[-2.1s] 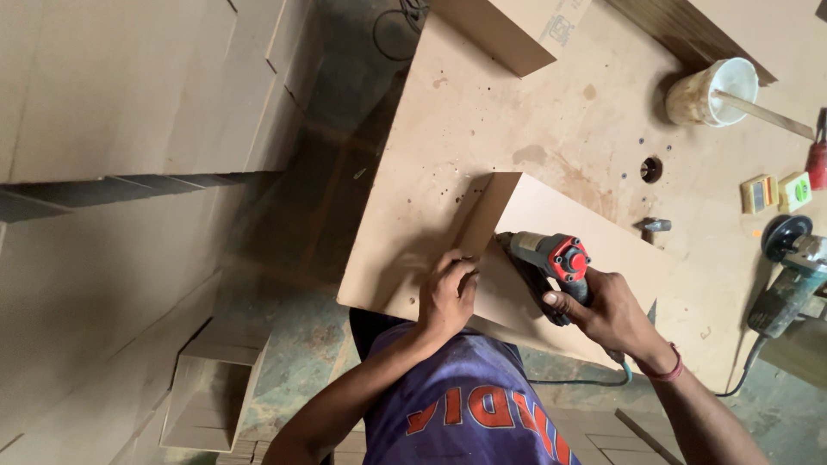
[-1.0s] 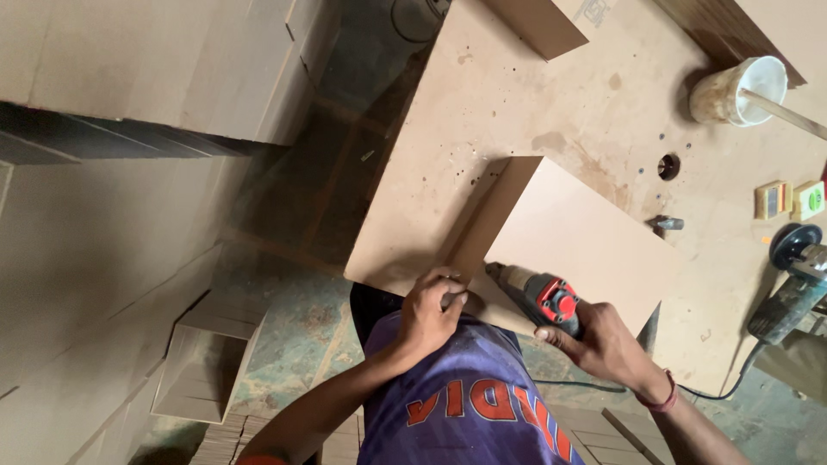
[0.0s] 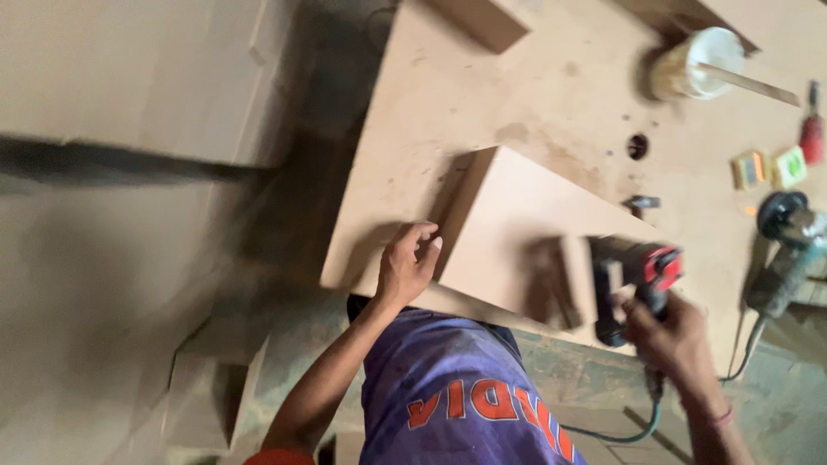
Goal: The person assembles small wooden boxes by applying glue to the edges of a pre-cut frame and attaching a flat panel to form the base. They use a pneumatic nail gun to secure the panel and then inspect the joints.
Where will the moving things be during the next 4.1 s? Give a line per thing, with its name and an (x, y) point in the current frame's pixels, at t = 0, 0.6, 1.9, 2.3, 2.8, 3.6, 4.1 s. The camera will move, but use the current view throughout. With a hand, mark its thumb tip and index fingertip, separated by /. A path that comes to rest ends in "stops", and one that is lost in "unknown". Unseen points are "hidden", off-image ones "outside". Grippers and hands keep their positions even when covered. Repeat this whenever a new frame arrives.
grey and red pneumatic nail gun: (633, 284) (714, 276) (706, 275) stops
left hand: (433, 243)/(429, 229) (486, 178)/(477, 168) (413, 240)/(420, 234) (417, 195)/(412, 195) (421, 194)/(415, 193) stops
right hand: (625, 300)/(628, 312) (681, 273)/(713, 267) (670, 250)/(676, 238) (728, 109)/(738, 77) unknown

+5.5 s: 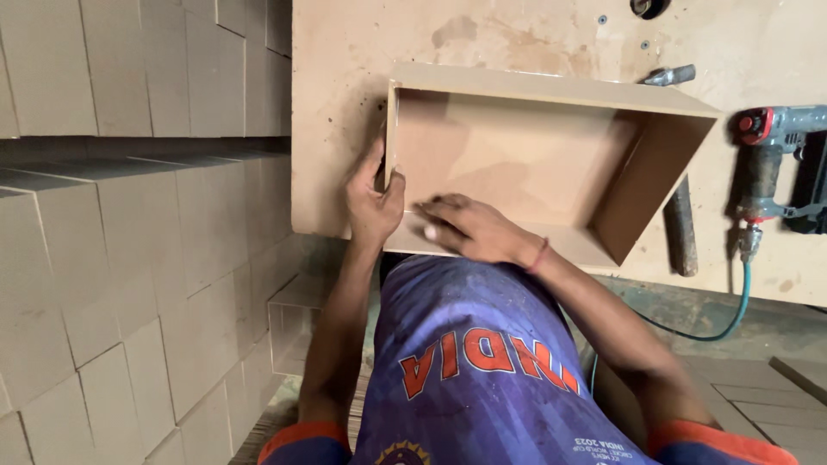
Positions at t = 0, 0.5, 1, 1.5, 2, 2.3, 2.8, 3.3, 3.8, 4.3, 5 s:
open wooden box: (536, 168) (551, 173) (532, 176) (527, 181) (527, 183) (526, 184) (530, 186) (528, 185) (517, 185) (538, 193) (538, 193)
small dark pliers: (433, 222) (421, 222) (410, 219) hidden hidden hidden hidden hidden (409, 237) (410, 230) (407, 229)
left hand: (395, 171)/(385, 130) (396, 181)/(388, 133) (394, 183)/(383, 138) (390, 193)/(378, 148) (389, 200)/(374, 155) (390, 202)/(375, 156) (390, 211)/(376, 163) (389, 209)/(375, 162) (387, 208)/(374, 167) (398, 225)/(386, 185) (396, 224)/(385, 182)
right hand: (429, 236)/(418, 208) (421, 223)/(419, 220) (406, 223)/(411, 215) (403, 229)/(394, 216) (403, 229)/(403, 213) (402, 230)/(404, 216) (398, 239)/(400, 220) (395, 239)/(398, 216) (408, 244)/(413, 234) (405, 256)/(400, 237) (406, 253)/(399, 229)

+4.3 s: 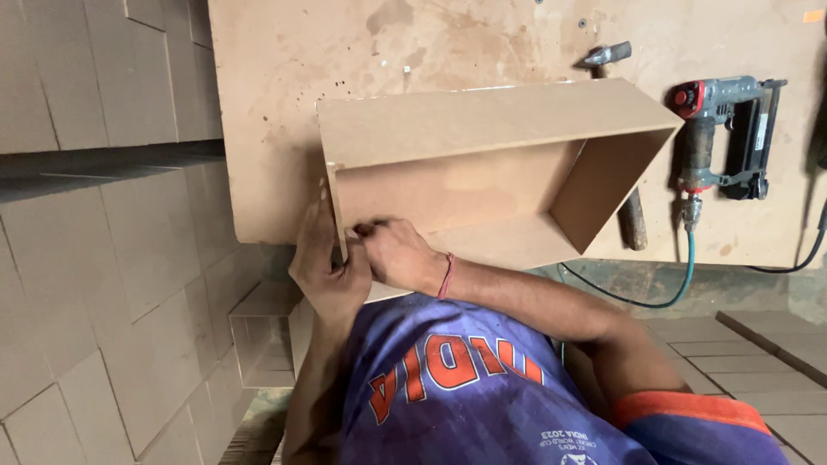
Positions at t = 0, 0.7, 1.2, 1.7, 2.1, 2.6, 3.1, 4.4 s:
open wooden box: (488, 183) (489, 183) (490, 173) (491, 169) (488, 170) (483, 174) (472, 179) (451, 177)
small dark pliers: (363, 231) (360, 230) (383, 228) (371, 233) (371, 230) (372, 240) hidden hidden
left hand: (344, 231)/(324, 189) (342, 229)/(324, 186) (341, 221)/(317, 171) (337, 213)/(316, 163) (335, 218)/(316, 163) (333, 219)/(311, 167) (346, 209)/(322, 171) (340, 214)/(321, 170)
right hand: (360, 259)/(353, 240) (362, 255)/(352, 230) (380, 233)/(365, 230) (370, 242)/(367, 239) (370, 244)/(365, 237) (372, 251)/(369, 245) (365, 247)/(365, 242) (360, 251)/(361, 241)

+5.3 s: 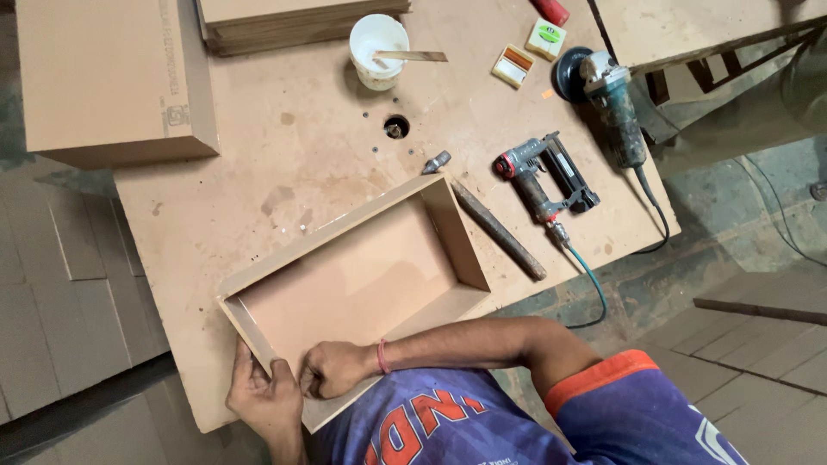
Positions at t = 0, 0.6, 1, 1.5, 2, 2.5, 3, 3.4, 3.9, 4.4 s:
open wooden box: (359, 291) (361, 289) (360, 289) (362, 288) (362, 289) (361, 289) (373, 287) (375, 289) (377, 281) (380, 274)
right hand: (317, 390)/(306, 394) (317, 386)/(312, 379) (313, 384)/(308, 377) (314, 386)/(316, 386) (313, 385)/(311, 383) (322, 387)/(317, 386) (322, 379)/(323, 371) (325, 375)/(320, 369) (319, 367)/(311, 361) (327, 370)/(320, 360)

